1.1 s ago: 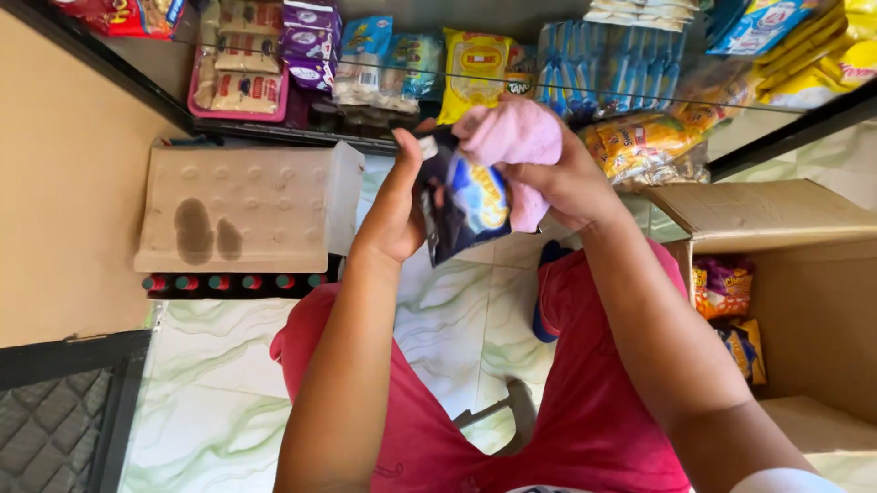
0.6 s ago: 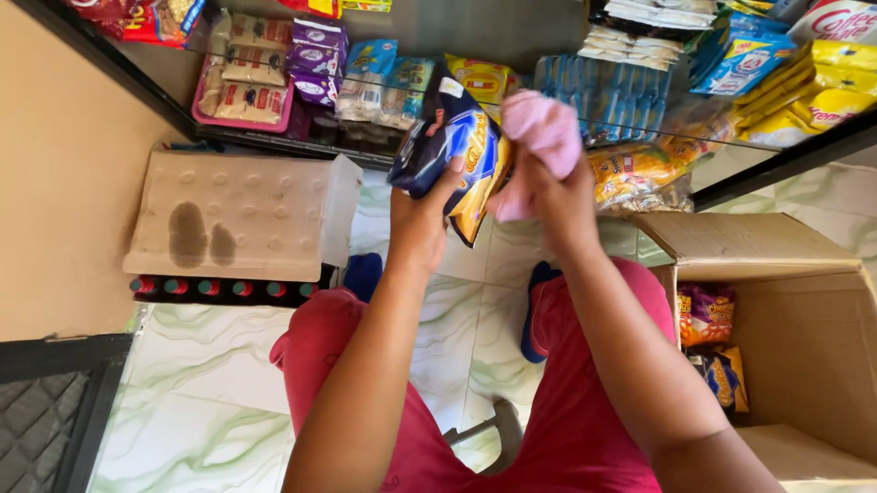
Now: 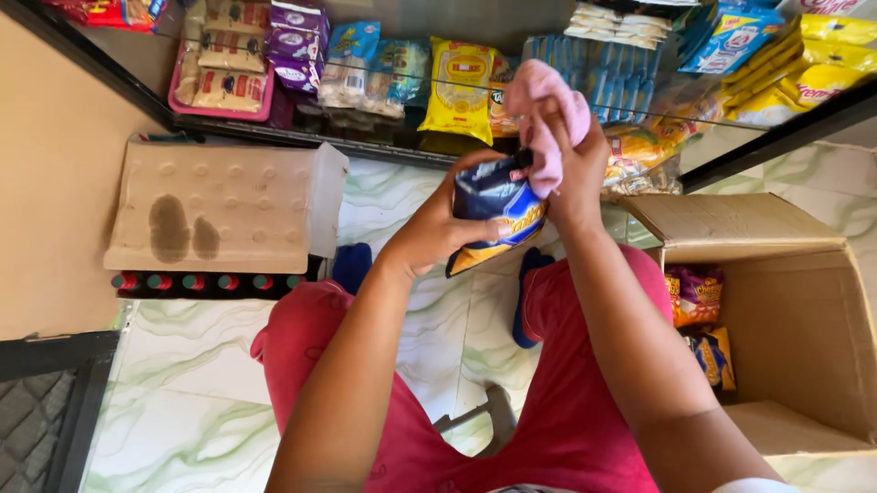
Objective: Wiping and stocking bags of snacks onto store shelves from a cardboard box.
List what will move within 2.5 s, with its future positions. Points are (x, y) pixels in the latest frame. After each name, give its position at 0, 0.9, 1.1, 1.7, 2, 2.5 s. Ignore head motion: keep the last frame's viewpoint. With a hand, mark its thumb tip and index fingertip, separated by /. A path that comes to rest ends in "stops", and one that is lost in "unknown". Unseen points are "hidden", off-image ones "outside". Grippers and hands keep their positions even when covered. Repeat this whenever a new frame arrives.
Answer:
blue and yellow Piattos snack bag: (496, 208) (444, 165) (443, 156) outside outside outside
pink cloth: (547, 116) (530, 156) (525, 169) outside outside outside
left hand: (506, 233)/(503, 159) (453, 183)/(420, 140) (436, 175)/(397, 145) outside outside outside
right hand: (545, 117)/(548, 109) (511, 163)/(509, 134) (499, 186)/(503, 145) outside outside outside

